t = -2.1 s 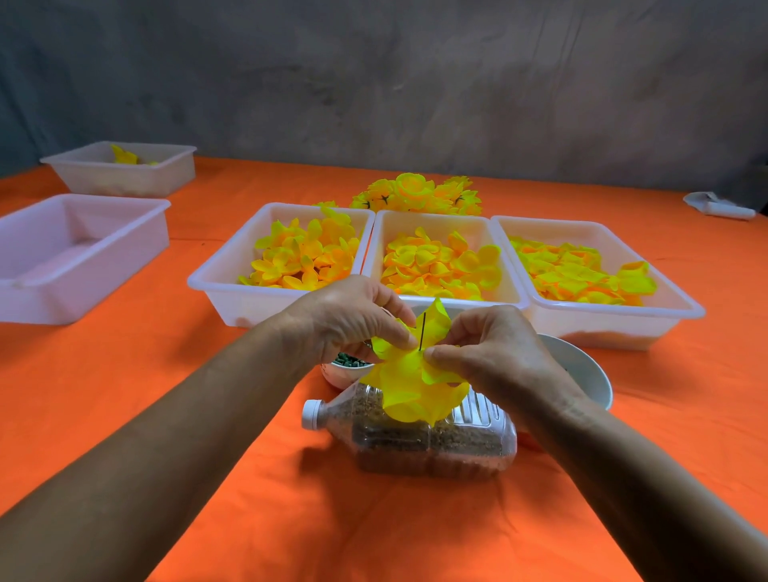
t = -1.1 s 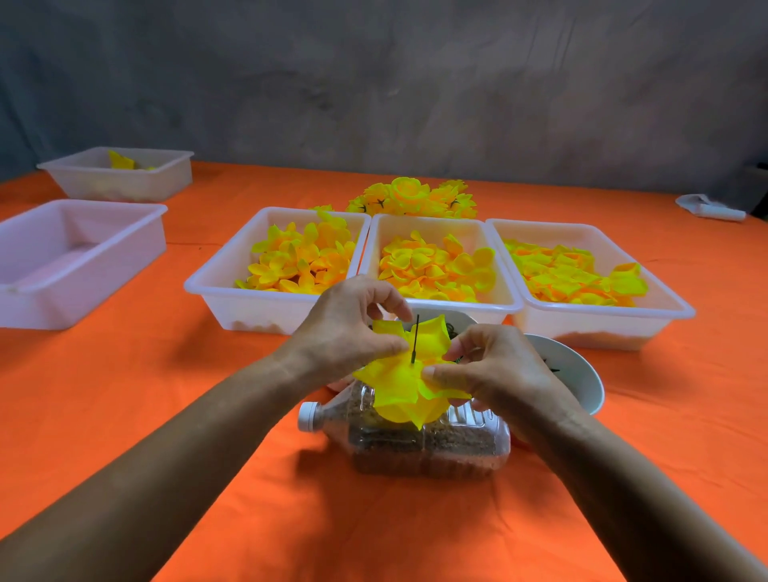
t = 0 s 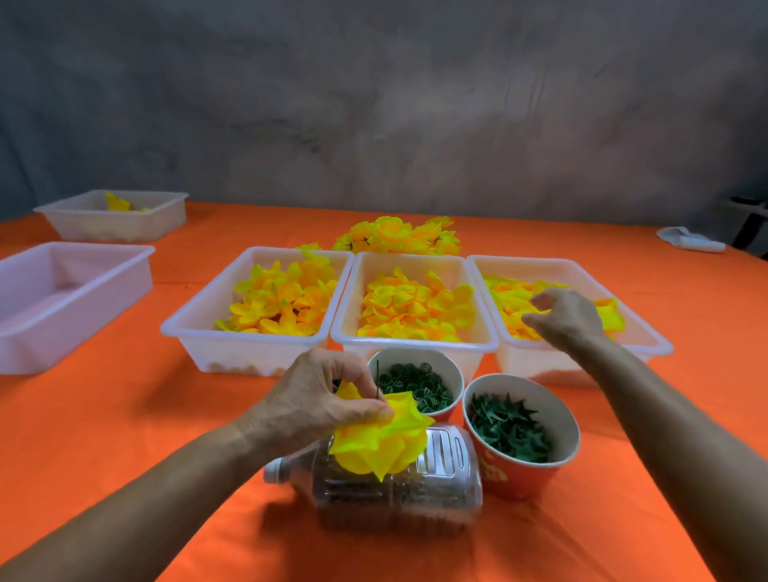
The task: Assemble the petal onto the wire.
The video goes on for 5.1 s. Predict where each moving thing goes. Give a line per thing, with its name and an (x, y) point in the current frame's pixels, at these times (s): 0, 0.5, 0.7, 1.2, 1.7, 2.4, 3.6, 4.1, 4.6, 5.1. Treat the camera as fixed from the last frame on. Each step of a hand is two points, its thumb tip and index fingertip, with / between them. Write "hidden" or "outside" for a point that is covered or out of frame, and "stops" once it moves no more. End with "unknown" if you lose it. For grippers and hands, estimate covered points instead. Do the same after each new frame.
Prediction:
yellow four-lobed fabric petal: hidden hidden hidden hidden hidden hidden hidden hidden (517, 257) (433, 317)
right hand: (526, 317)/(531, 303) (554, 324)/(551, 320) (548, 310)/(553, 310) (538, 303)/(551, 302) (536, 303)/(543, 300) (586, 312)/(579, 304) (512, 282)/(519, 282) (507, 296)/(511, 296) (516, 258)/(529, 253) (436, 315)/(426, 299)

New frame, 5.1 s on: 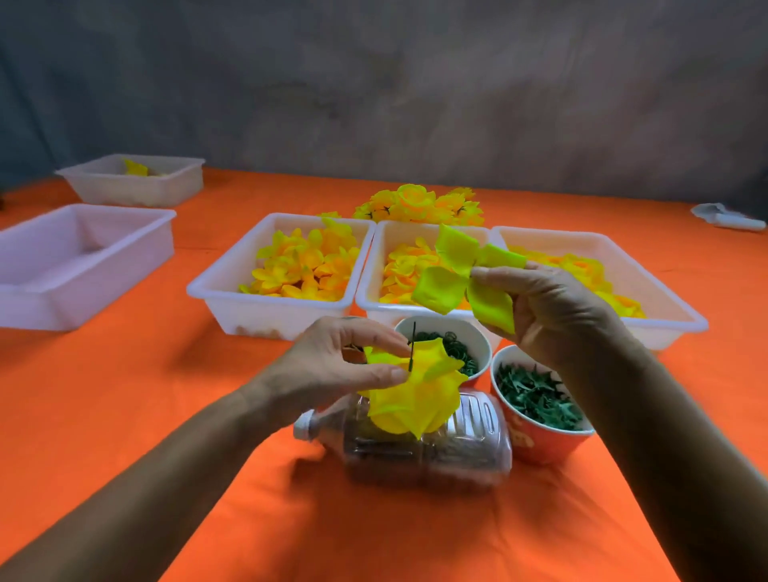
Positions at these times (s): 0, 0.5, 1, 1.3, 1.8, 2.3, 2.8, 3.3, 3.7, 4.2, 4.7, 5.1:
yellow fabric flower on wire: (414, 390) (409, 412) (404, 404) (405, 395) stops
yellow four-lobed fabric petal: (468, 278) (439, 353) (464, 355) (462, 334) (458, 306) (423, 298) (430, 295) (437, 288) (455, 263) (419, 298) (415, 311) (412, 326)
left hand: (410, 381)/(411, 355) (409, 397)/(411, 368) (401, 416)/(401, 333) (391, 424)/(397, 347) (378, 294)/(388, 318) (412, 288)/(414, 291) (424, 295)/(434, 274) (415, 282)/(426, 269) (389, 224)/(392, 255) (414, 299)/(405, 290) (417, 316)/(412, 305) (405, 315)/(400, 303)
right hand: (472, 276)/(460, 261) (439, 355)/(412, 333) (470, 357)/(442, 330) (461, 338)/(452, 321) (467, 310)/(448, 287) (457, 268)/(427, 273) (467, 299)/(456, 264) (449, 271)/(423, 254) (449, 255)/(452, 244) (421, 294)/(437, 284) (415, 312)/(419, 291) (410, 322)/(433, 317)

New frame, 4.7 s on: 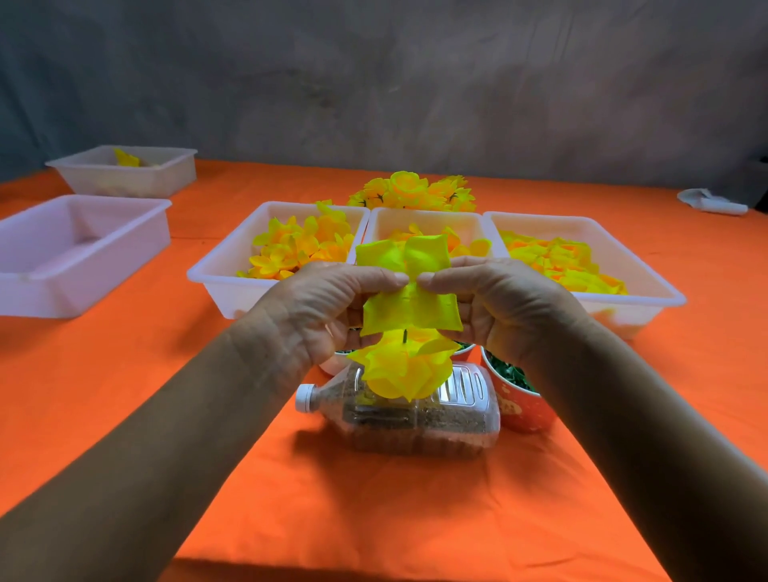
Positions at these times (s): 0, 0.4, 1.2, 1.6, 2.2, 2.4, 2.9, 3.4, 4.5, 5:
yellow four-lobed fabric petal: (409, 284) (407, 300) (407, 300) (408, 299) (409, 319) (410, 320) (408, 330) (407, 335) (407, 347) (405, 348)
left hand: (411, 287)/(407, 278) (400, 290)/(395, 281) (410, 293)/(404, 289) (409, 294)/(402, 287) (403, 312)/(383, 308) (415, 316)/(391, 310) (402, 315)/(385, 314) (397, 328)/(385, 326) (396, 342)/(380, 343) (393, 348)/(383, 308)
right hand: (409, 284)/(413, 267) (405, 295)/(427, 290) (408, 302)/(413, 296) (410, 301)/(410, 293) (409, 320)/(421, 309) (408, 317)/(420, 297) (403, 320)/(406, 296) (407, 329)/(404, 304) (401, 340)/(406, 316) (405, 339)/(414, 312)

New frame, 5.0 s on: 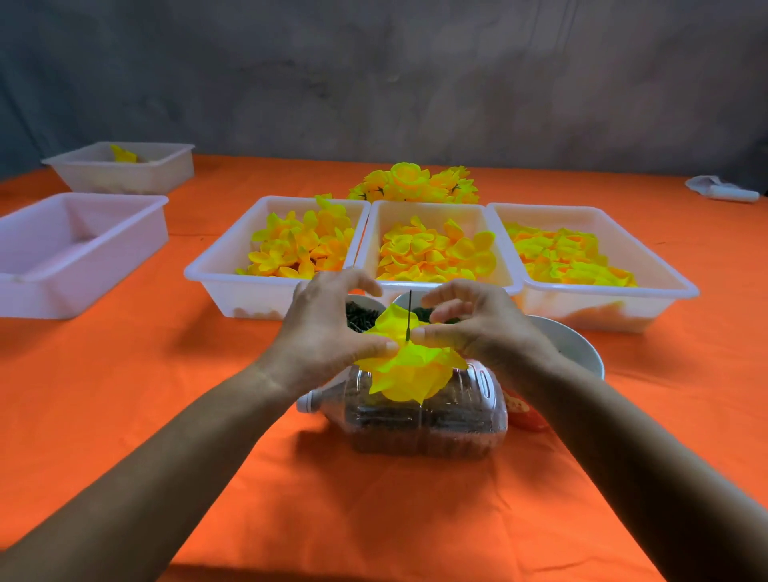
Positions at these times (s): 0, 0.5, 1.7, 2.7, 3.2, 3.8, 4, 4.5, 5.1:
green star-shaped plastic calyx: hidden hidden hidden (533, 337) (534, 323) (445, 276) (439, 276) (417, 264) (416, 275)
left hand: (395, 347)/(384, 305) (418, 347)/(411, 341) (415, 352)/(416, 337) (416, 354)/(415, 341) (416, 353)/(416, 339) (418, 346)/(413, 330) (409, 323)/(403, 304) (410, 263)/(408, 278) (414, 283)/(404, 289)
right hand: (407, 337)/(417, 309) (408, 345)/(406, 334) (525, 359)/(516, 355) (543, 332)/(537, 339) (532, 329)/(536, 325) (444, 277)/(451, 268) (435, 275)/(439, 267) (412, 264)/(414, 239) (417, 267)/(420, 259)

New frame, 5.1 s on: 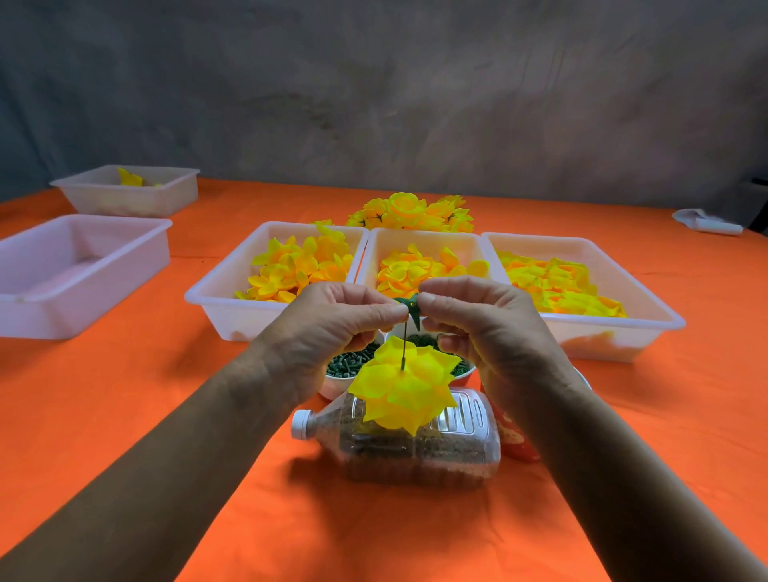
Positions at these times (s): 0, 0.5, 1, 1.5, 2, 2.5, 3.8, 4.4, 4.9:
green star-shaped plastic calyx: (412, 307) (406, 331) (408, 341) (405, 334) (403, 330) (404, 322) (405, 364) stops
left hand: (410, 315)/(400, 320) (404, 325)/(399, 330) (403, 332)/(396, 338) (404, 331)/(398, 334) (398, 322)/(395, 328) (402, 317)/(396, 322) (400, 358)/(392, 366) (403, 357)/(397, 350) (403, 362)/(403, 358)
right hand: (413, 299)/(415, 291) (402, 319)/(407, 315) (403, 333)/(406, 325) (398, 346)/(399, 322) (401, 336)/(402, 313) (401, 328)/(403, 305) (397, 367)/(395, 363) (399, 364)/(401, 361) (397, 366)/(409, 369)

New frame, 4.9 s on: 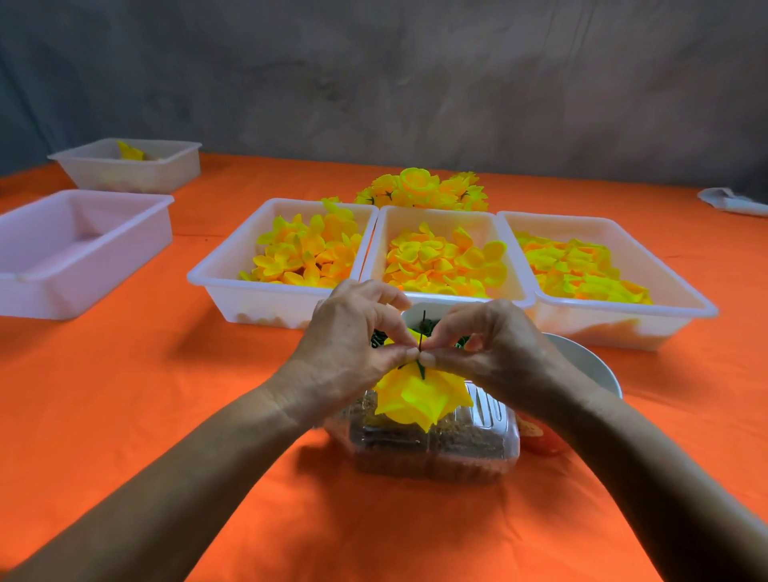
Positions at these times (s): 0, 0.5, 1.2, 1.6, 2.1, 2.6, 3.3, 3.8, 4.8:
yellow fabric flower on wire: (421, 390) (420, 391) (418, 388) (420, 388) (413, 388) (421, 386) (420, 387) (409, 384) (404, 376)
left hand: (418, 352)/(418, 347) (409, 361)/(416, 351) (414, 367)/(412, 363) (409, 365)/(413, 359) (415, 357)/(414, 352) (432, 370)/(417, 354) (424, 369)/(414, 361) (353, 369)/(373, 341) (419, 403)/(397, 381)
right hand: (412, 357)/(426, 361) (415, 358)/(416, 363) (413, 370)/(418, 366) (411, 365)/(415, 362) (406, 358)/(418, 364) (417, 364)/(416, 362) (417, 366)/(416, 362) (402, 362)/(405, 357) (399, 347)/(415, 359)

